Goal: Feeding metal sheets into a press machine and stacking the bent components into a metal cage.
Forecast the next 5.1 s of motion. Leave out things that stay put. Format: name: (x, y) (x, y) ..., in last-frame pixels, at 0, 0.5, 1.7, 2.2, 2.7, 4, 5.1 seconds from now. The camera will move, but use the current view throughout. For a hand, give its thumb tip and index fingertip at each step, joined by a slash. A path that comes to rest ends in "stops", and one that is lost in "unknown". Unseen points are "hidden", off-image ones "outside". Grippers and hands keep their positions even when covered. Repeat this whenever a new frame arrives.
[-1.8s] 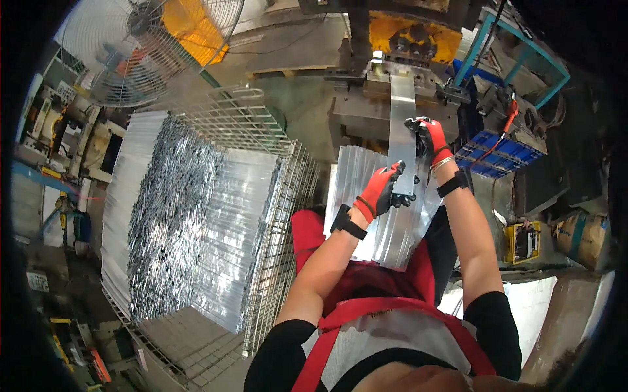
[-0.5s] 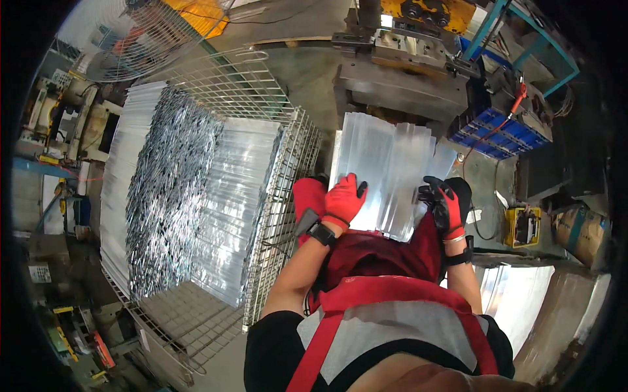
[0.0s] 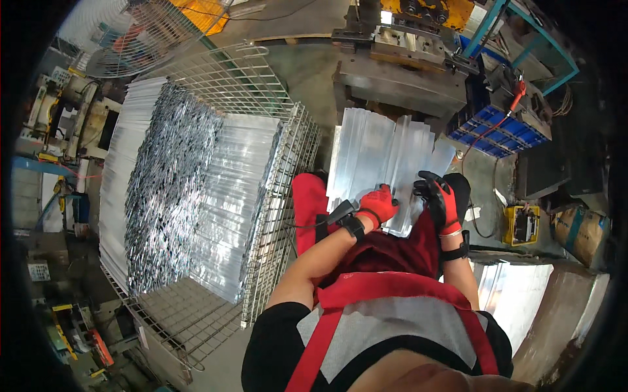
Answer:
flat silver metal strip: (397, 169) (416, 150) (411, 94) stops
left hand: (394, 203)/(384, 193) (401, 181)/(406, 178) (405, 125)/(419, 138) (403, 124)/(414, 137) (405, 125)/(414, 137) (406, 123)/(418, 125) (403, 118)/(418, 130)
right hand: (432, 181)/(423, 175) (419, 140)/(417, 142) (415, 78)/(415, 86) (414, 83)/(410, 84) (416, 79)/(413, 83) (421, 85)/(424, 93) (426, 84)/(424, 85)

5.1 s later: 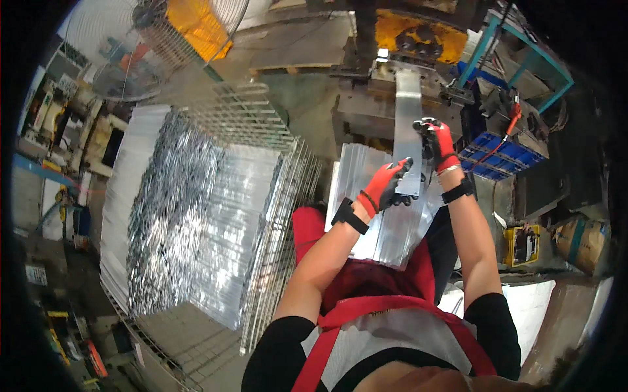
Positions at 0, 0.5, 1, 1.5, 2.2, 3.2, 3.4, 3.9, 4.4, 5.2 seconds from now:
flat silver metal strip: (407, 130) (405, 205) (371, 198) hidden hidden hidden hidden hidden hidden hidden
flat silver metal strip: hidden hidden hidden (393, 203) (407, 171) (404, 133) (405, 130) (405, 131) (390, 172) (404, 131)
left hand: (398, 157)/(413, 167) (397, 246)/(398, 237) (390, 241)/(368, 225) (389, 238)/(382, 220) (385, 194)/(414, 207) (400, 162)/(407, 168) (400, 162)/(410, 169) (400, 162)/(411, 170) (369, 178)/(359, 147) (399, 165)/(413, 173)
right hand: (421, 121)/(419, 122) (417, 208)/(403, 204) (433, 217)/(422, 211) (436, 214)/(424, 210) (419, 166)/(417, 168) (416, 122)/(413, 123) (416, 122)/(412, 124) (415, 123)/(414, 127) (420, 180)/(417, 168) (414, 120)/(411, 121)

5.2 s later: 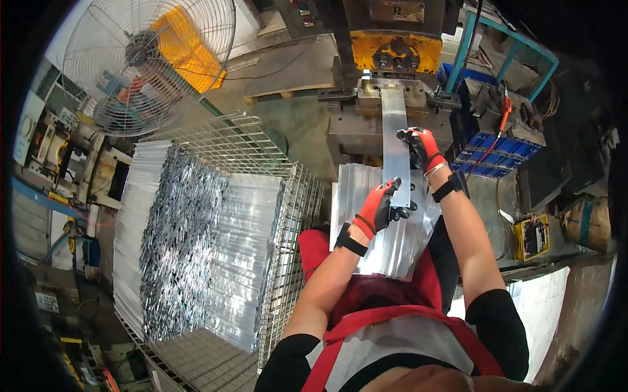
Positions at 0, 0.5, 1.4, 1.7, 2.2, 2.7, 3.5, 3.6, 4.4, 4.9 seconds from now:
flat silver metal strip: (395, 145) (396, 146) (402, 224) (349, 211) hidden hidden hidden hidden hidden hidden
flat silver metal strip: hidden hidden hidden hidden (398, 219) (398, 189) (396, 146) (397, 145) (398, 148) (395, 196)
left hand: (394, 179)/(409, 185) (395, 179)/(409, 184) (390, 247)/(384, 249) (362, 239)/(351, 240) (403, 251)/(387, 236) (394, 222)/(394, 215) (390, 174)/(402, 182) (393, 175)/(402, 182) (394, 175)/(403, 183) (371, 220)/(366, 211)
right hand: (404, 133)/(401, 133) (403, 132)/(401, 133) (417, 221)/(411, 215) (421, 221)/(412, 215) (436, 223)/(427, 217) (418, 182)/(409, 177) (402, 131)/(402, 137) (403, 131)/(405, 138) (404, 132)/(404, 136) (412, 192)/(402, 176)

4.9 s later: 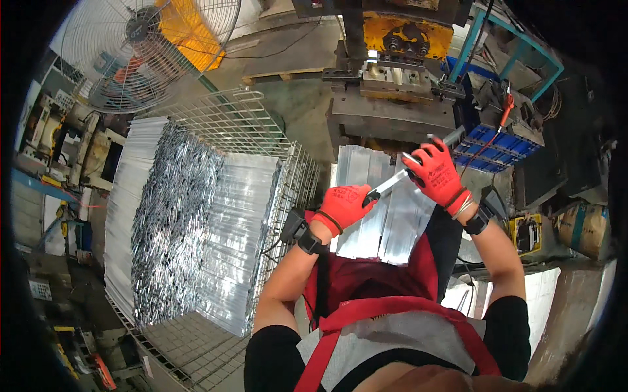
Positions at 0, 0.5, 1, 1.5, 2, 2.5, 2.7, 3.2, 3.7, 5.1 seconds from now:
flat silver metal strip: (397, 178) (408, 136) (400, 130) (400, 131) (410, 175) (361, 189) hidden hidden hidden hidden
flat silver metal strip: hidden hidden hidden hidden hidden hidden hidden (399, 206) (404, 167) (401, 128)
left hand: (372, 202)/(367, 192) (398, 178)/(411, 184) (396, 164)/(403, 162) (398, 163)/(407, 164) (387, 215)/(409, 214) (374, 235)/(346, 223) (368, 233)/(345, 219) (403, 247)/(386, 221) (393, 217)/(390, 204) (393, 157)/(403, 160)
right hand: (415, 176)/(406, 158) (415, 125)/(421, 134) (406, 116)/(406, 118) (408, 117)/(404, 119) (432, 175)/(422, 169) (420, 199)/(407, 197) (429, 203)/(415, 200) (439, 207)/(425, 202) (429, 170)/(436, 155) (403, 113)/(404, 119)

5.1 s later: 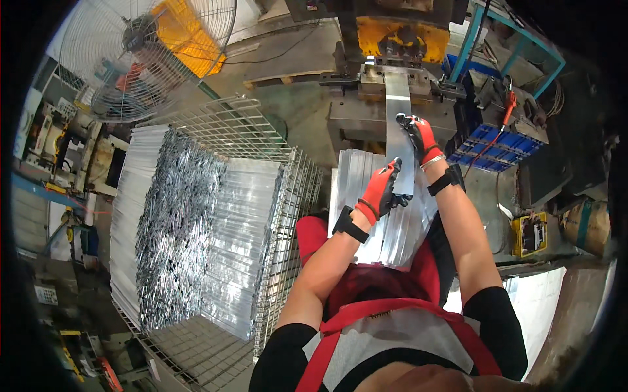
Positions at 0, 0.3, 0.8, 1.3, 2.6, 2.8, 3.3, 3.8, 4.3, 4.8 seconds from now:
flat silver metal strip: (399, 131) (399, 132) (392, 185) (402, 137) (407, 136) (407, 175) hidden hidden hidden hidden
flat silver metal strip: hidden hidden hidden hidden hidden hidden hidden (400, 210) (405, 206) (413, 167)
left hand: (392, 161)/(402, 164) (395, 166)/(402, 167) (373, 196)/(367, 179) (392, 177)/(410, 184) (405, 174)/(421, 184) (394, 204)/(397, 202) (358, 227)/(346, 227) (407, 248)/(390, 218) (406, 233)/(399, 216) (393, 210)/(373, 188)
right hand: (401, 117)/(403, 122) (402, 118)/(400, 121) (419, 180)/(414, 166) (407, 120)/(412, 128) (416, 120)/(412, 122) (419, 167)/(418, 169) (443, 207)/(437, 202) (444, 211)/(439, 204) (431, 204)/(430, 195) (421, 170)/(416, 165)

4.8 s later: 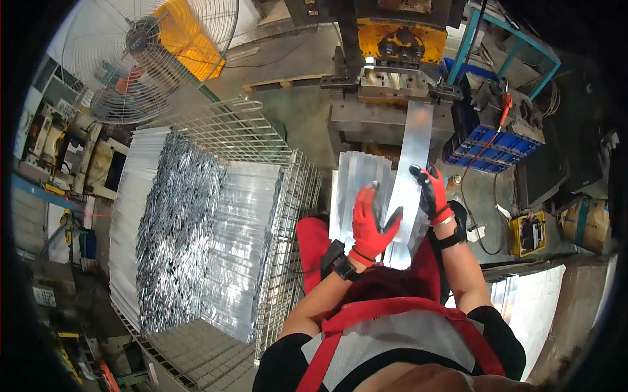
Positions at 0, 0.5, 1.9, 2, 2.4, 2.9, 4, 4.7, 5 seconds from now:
flat silver metal strip: (412, 167) (401, 139) (395, 135) (394, 135) (402, 174) (409, 142) (397, 136) (394, 193) (356, 201)
left hand: (393, 209)/(373, 187) (399, 184)/(415, 184) (387, 171)/(397, 175) (385, 169)/(396, 173) (387, 207)/(383, 201) (386, 180)/(394, 173) (395, 163)/(406, 167) (396, 237)/(385, 227) (370, 237)/(343, 228)
right hand: (420, 170)/(414, 165) (407, 129)/(405, 132) (403, 133)/(410, 119) (407, 135)/(418, 111) (421, 173)/(406, 148) (413, 129)/(418, 136) (405, 121)/(400, 121) (409, 194)/(394, 190) (420, 225)/(408, 222)

